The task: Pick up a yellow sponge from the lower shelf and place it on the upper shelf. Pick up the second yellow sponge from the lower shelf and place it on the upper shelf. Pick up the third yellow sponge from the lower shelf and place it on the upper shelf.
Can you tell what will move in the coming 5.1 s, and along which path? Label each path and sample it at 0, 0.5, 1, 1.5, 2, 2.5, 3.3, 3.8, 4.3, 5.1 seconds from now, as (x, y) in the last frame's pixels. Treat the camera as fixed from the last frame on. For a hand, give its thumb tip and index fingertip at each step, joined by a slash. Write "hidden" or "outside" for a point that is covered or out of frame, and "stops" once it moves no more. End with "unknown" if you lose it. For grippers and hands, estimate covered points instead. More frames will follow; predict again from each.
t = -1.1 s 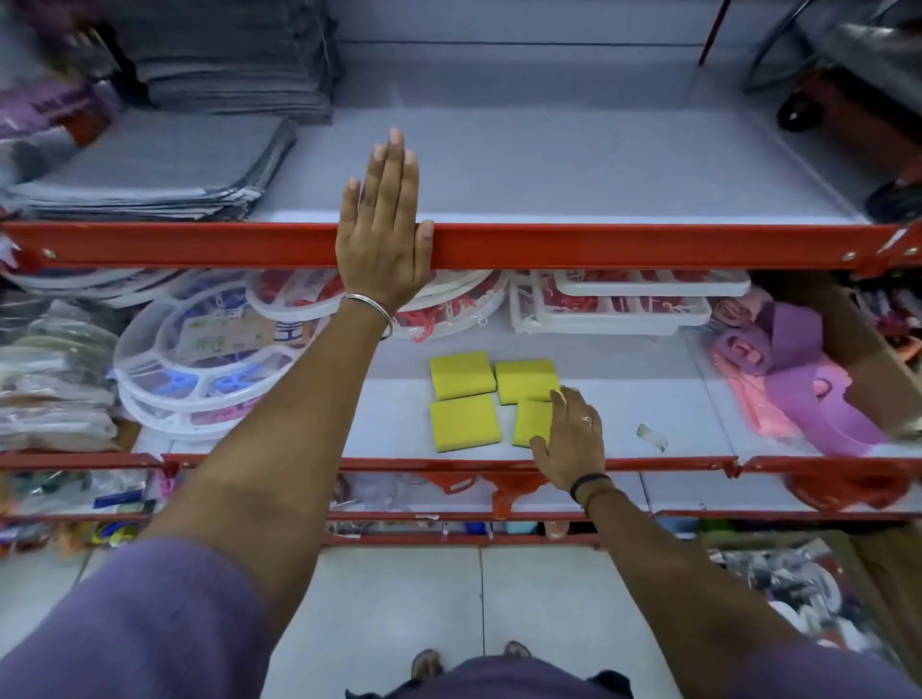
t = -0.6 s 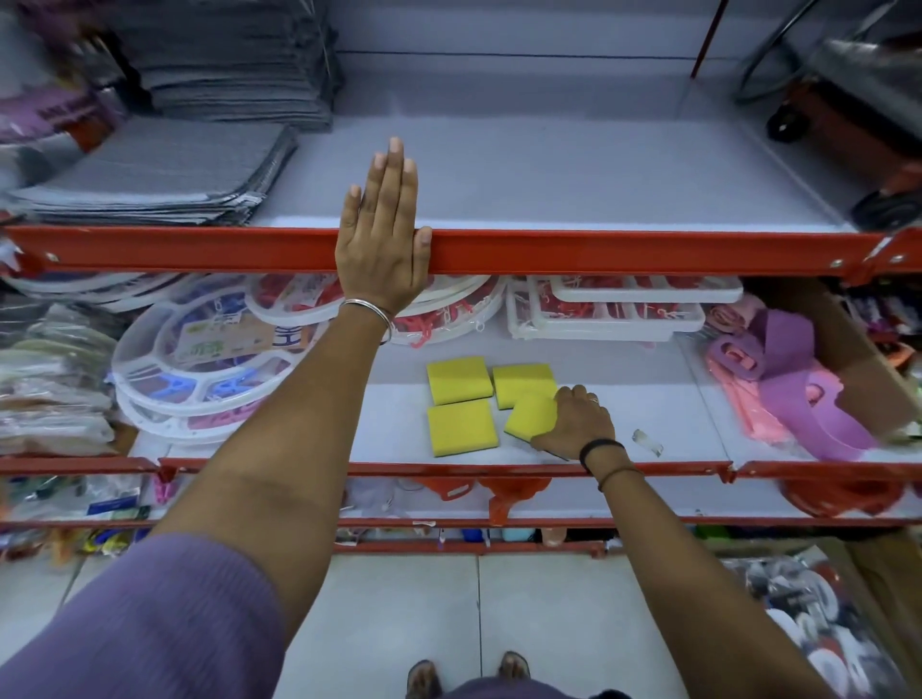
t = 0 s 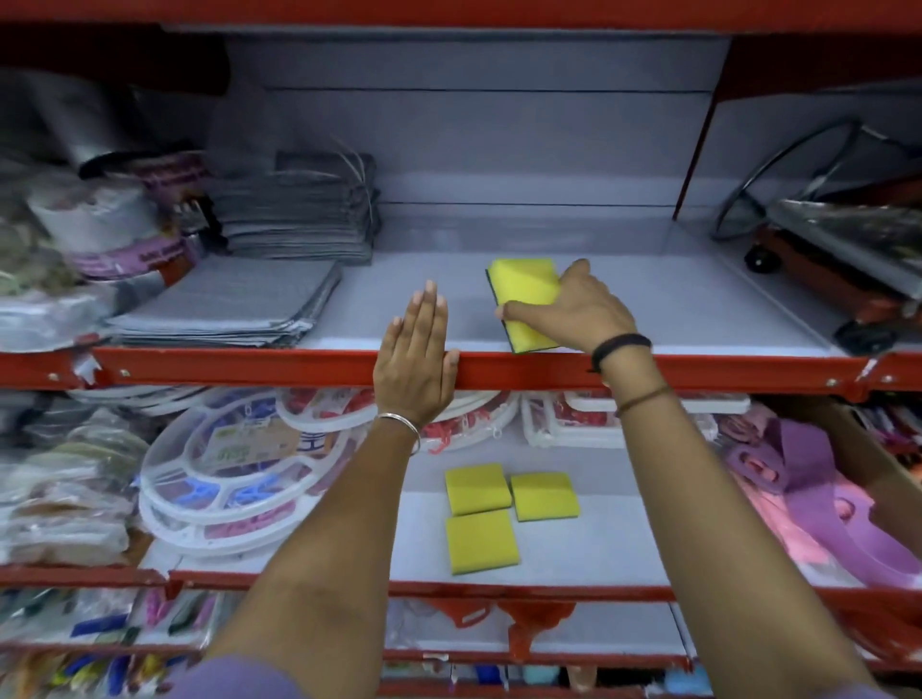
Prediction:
yellow sponge: (527, 301) (479, 316) stops
yellow sponge: (481, 540) (481, 540) (481, 540) (481, 533) (535, 441) (550, 303) (556, 318) stops
yellow sponge: (545, 496) (545, 496) (545, 496) (545, 496) (545, 496) (545, 496) (545, 496) (531, 509) (595, 396) (624, 317)
right hand: (498, 307)/(567, 275) (455, 283)/(529, 271) (492, 529)/(491, 495) (490, 565)/(496, 502) (524, 479)/(561, 414) (524, 307)/(592, 285) (533, 494)/(546, 465) (541, 535)/(554, 495) (586, 403)/(608, 395) (603, 294)/(654, 282)

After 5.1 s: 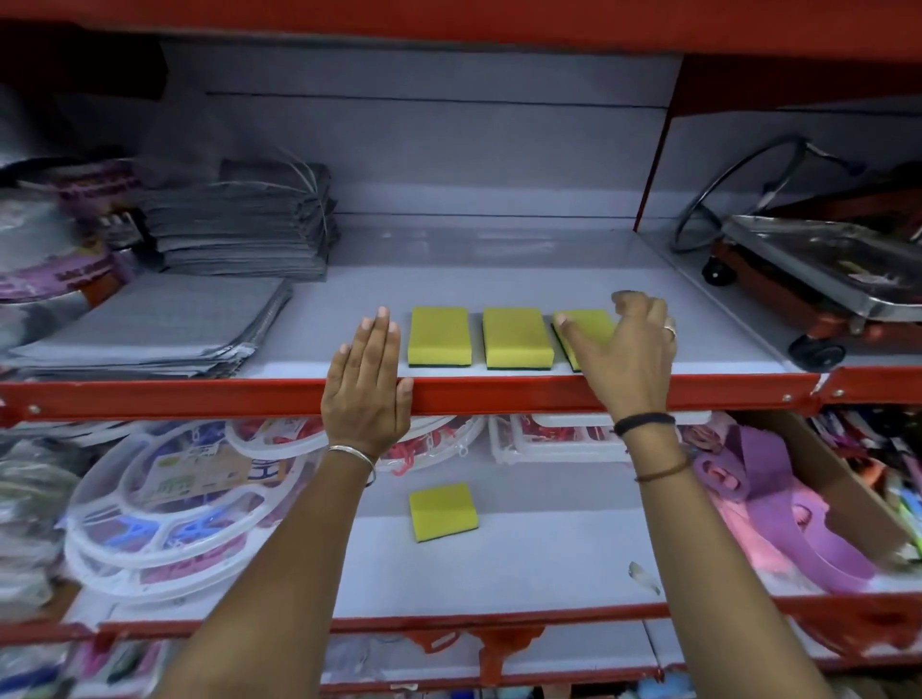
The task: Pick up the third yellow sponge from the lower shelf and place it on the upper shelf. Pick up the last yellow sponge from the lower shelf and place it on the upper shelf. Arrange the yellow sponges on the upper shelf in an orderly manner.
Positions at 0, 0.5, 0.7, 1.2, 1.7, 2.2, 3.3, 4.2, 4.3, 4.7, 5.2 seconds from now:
yellow sponge: (439, 337) (439, 337) (439, 337) (439, 337) (439, 337) (439, 337) (430, 348) (425, 355) stops
yellow sponge: (517, 337) (517, 337) (517, 337) (517, 337) (517, 337) (517, 337) (492, 343) (488, 350) stops
yellow sponge: (586, 336) (595, 338) (595, 338) (595, 338) (595, 338) (595, 338) (595, 338) (595, 338) (595, 338) (604, 342) (564, 348)
yellow sponge: (442, 512) (442, 512) (442, 512) (449, 536) (546, 469) (665, 315) (671, 339) (671, 339) (671, 339) (663, 337) (631, 347)
left hand: (403, 366)/(384, 315) (403, 369)/(386, 318) (404, 369)/(387, 318) (404, 366)/(387, 316) (402, 366)/(387, 319) (403, 366)/(388, 319) (431, 349)/(430, 324) (440, 323)/(436, 303) (479, 297)/(475, 284) (601, 336)/(590, 308) (562, 357)/(548, 325)
right hand: (563, 314)/(614, 300) (443, 525)/(444, 494) (449, 556)/(445, 516) (454, 569)/(473, 513) (526, 484)/(557, 444) (632, 302)/(690, 299) (487, 349)/(494, 320) (499, 333)/(512, 313) (549, 317)/(560, 300) (659, 338)/(654, 321) (622, 349)/(616, 332)

